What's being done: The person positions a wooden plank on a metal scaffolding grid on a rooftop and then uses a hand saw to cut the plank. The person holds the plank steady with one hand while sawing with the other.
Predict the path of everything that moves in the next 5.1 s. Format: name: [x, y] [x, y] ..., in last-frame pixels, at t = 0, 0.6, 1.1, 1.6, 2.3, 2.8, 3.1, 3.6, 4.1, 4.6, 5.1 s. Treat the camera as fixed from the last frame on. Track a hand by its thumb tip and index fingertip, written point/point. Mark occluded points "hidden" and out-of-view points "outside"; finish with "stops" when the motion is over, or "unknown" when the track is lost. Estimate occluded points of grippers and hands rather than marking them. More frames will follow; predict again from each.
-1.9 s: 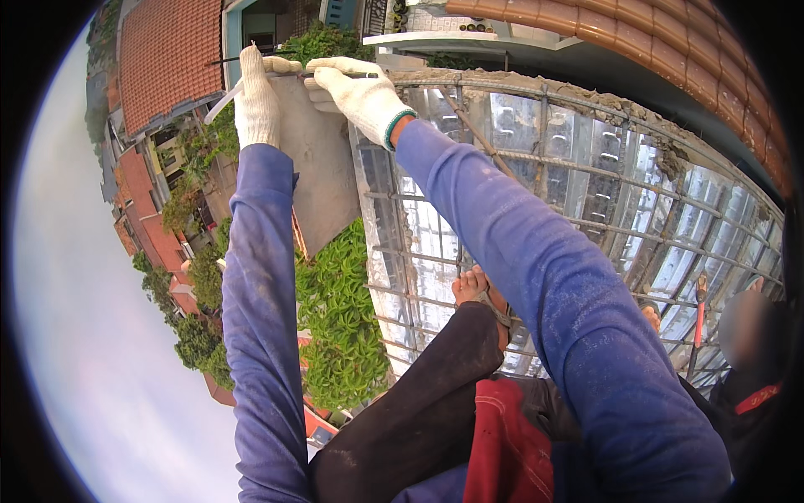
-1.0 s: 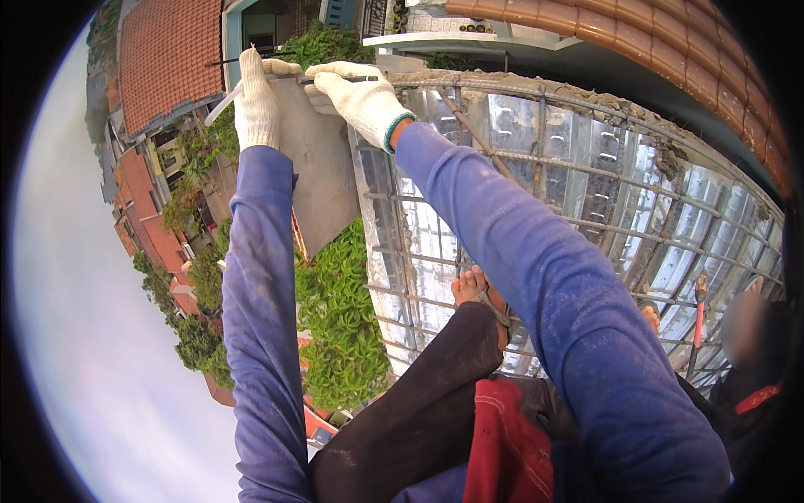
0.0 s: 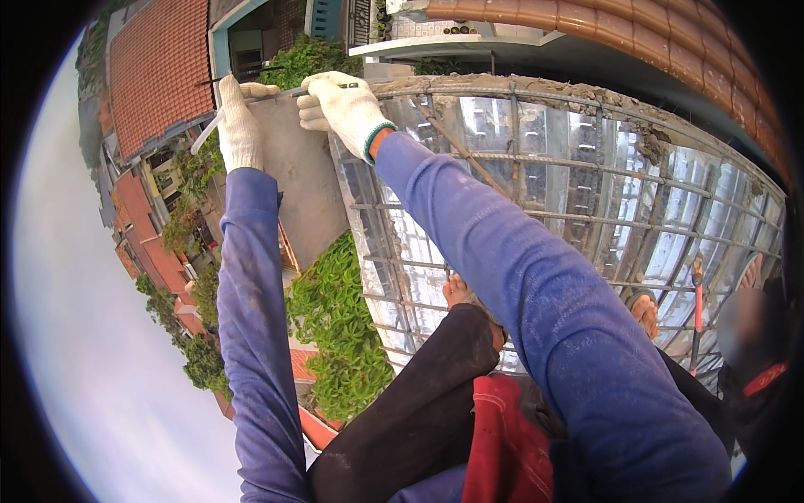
small dark pencil: [344, 86] [339, 90] [338, 91] [289, 98] [289, 101] [301, 92] [297, 96] stops
right hand: [314, 83]/[304, 85] [308, 90]/[298, 88] stops

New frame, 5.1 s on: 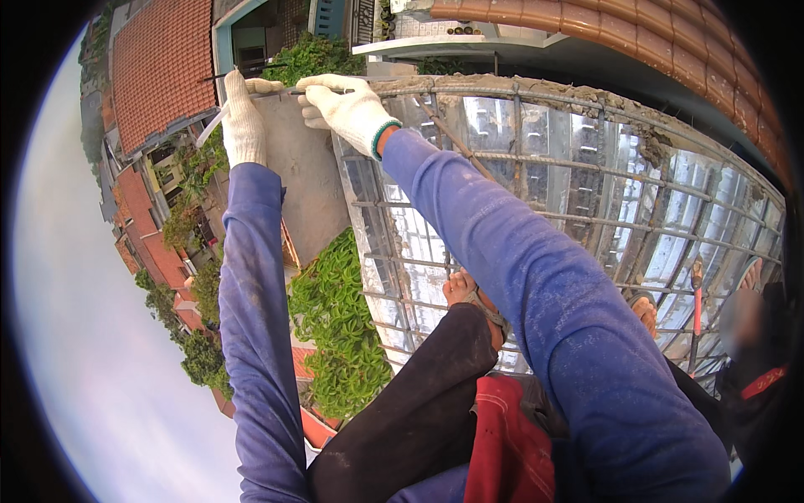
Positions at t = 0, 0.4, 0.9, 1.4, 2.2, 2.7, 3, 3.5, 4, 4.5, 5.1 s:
clear plastic level hose: [214, 122] [213, 123] [214, 123] [215, 121] [219, 121] [287, 41] outside hidden hidden hidden hidden
small dark pencil: [299, 93] [301, 93] [299, 94] [301, 95] [305, 98] [635, 46] [739, 264] [713, 326] [690, 321] stops
left hand: [231, 71]/[269, 86] [229, 73]/[274, 85] [229, 75]/[274, 85] [230, 73]/[272, 85] [231, 71]/[274, 86] [181, 31]/[227, 35] unknown
right hand: [309, 91]/[299, 88] [311, 92]/[300, 89] [310, 93]/[299, 90] [311, 93]/[301, 90] [314, 94]/[301, 96] [641, 72]/[621, 56] [736, 247]/[732, 226] [694, 317]/[705, 317] [697, 311]/[700, 307] stops

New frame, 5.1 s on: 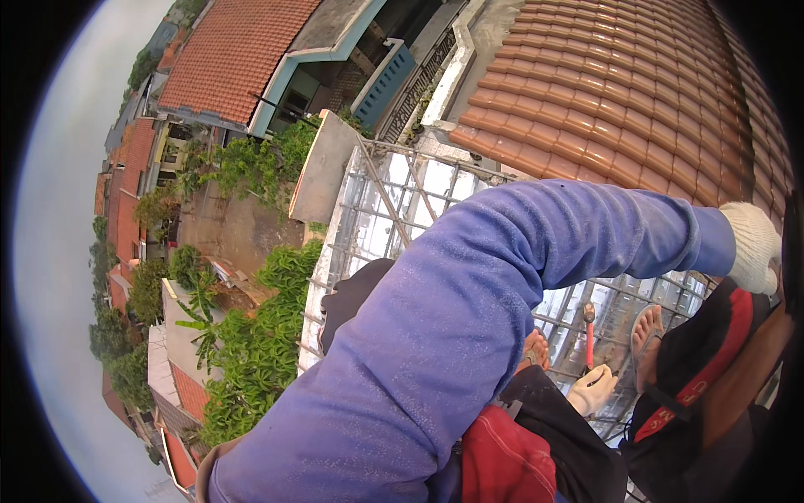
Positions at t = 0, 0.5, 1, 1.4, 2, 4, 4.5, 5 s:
small dark pencil: [595, 379] [597, 381] hidden hidden hidden [590, 347] [598, 345] [599, 345]
left hand: [763, 284]/[754, 275] [451, 169]/[435, 159] [452, 217]/[430, 182] [455, 219]/[431, 184] [445, 218]/[425, 182] [432, 222]/[419, 173] stops
right hand: [599, 367]/[603, 367] [600, 369]/[607, 369] [585, 359]/[595, 354] [585, 354]/[593, 354] [574, 347]/[583, 350] [565, 347]/[574, 349] [570, 347]/[582, 347] [569, 346]/[582, 348]

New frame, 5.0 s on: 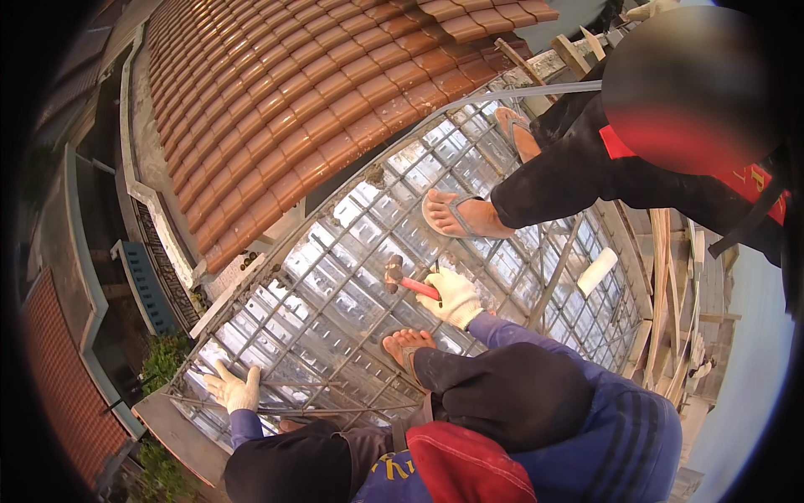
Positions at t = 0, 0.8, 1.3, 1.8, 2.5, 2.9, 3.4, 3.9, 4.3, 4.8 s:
red and black handled hammer: [423, 289] [447, 292] stops
left hand: [256, 373]/[213, 362] [256, 370]/[212, 352] [250, 386]/[206, 358] [239, 368]/[214, 351] [194, 332]/[189, 327] [261, 209]/[246, 205] [305, 262]/[274, 219] stops
right hand: [421, 300]/[430, 285] [490, 289]/[490, 279] [500, 296]/[499, 289] [478, 291]/[479, 296] [476, 280]/[469, 294] [473, 279]/[468, 294] [475, 285]/[471, 300] stops

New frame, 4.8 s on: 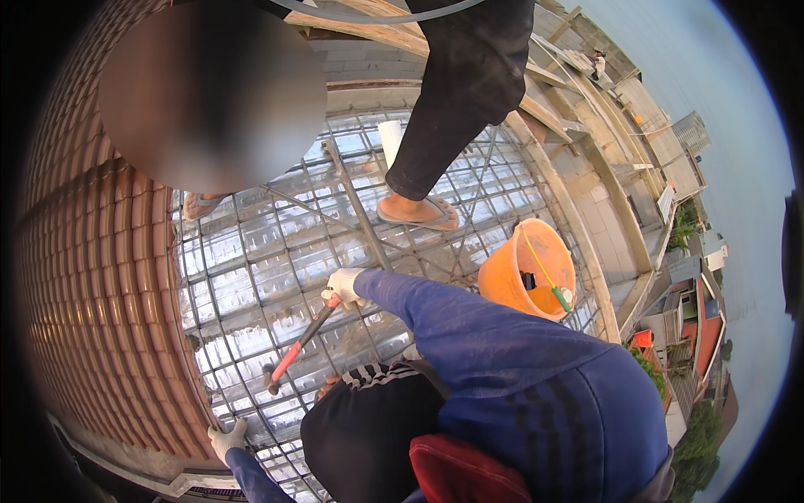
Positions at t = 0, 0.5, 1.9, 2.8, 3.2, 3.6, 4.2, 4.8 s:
red and black handled hammer: [299, 345] [299, 345] [299, 345] [299, 345] [299, 345] [299, 345] [288, 355] [372, 264]
right hand: [323, 299]/[343, 304] [329, 296]/[347, 302] [332, 291]/[347, 298] [331, 293]/[347, 299] [329, 276]/[334, 271] [319, 261]/[319, 257] [307, 354]/[308, 344] [377, 260]/[380, 267]

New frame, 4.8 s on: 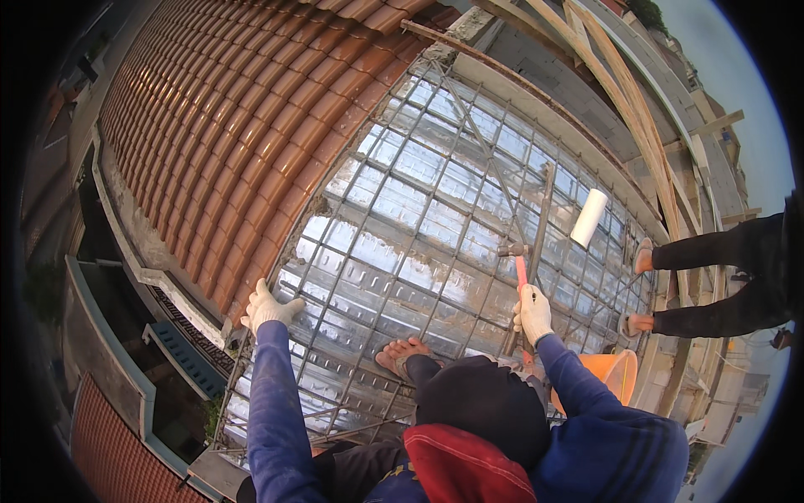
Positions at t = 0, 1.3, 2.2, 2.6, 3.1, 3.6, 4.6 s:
left hand: [302, 307]/[261, 282] [302, 311]/[261, 283] outside unknown
right hand: [524, 287]/[516, 292] [474, 254]/[477, 240] [551, 494]/[550, 491] [618, 474]/[609, 477] [699, 412]/[680, 435] [723, 392]/[703, 412] [728, 234]/[720, 250]

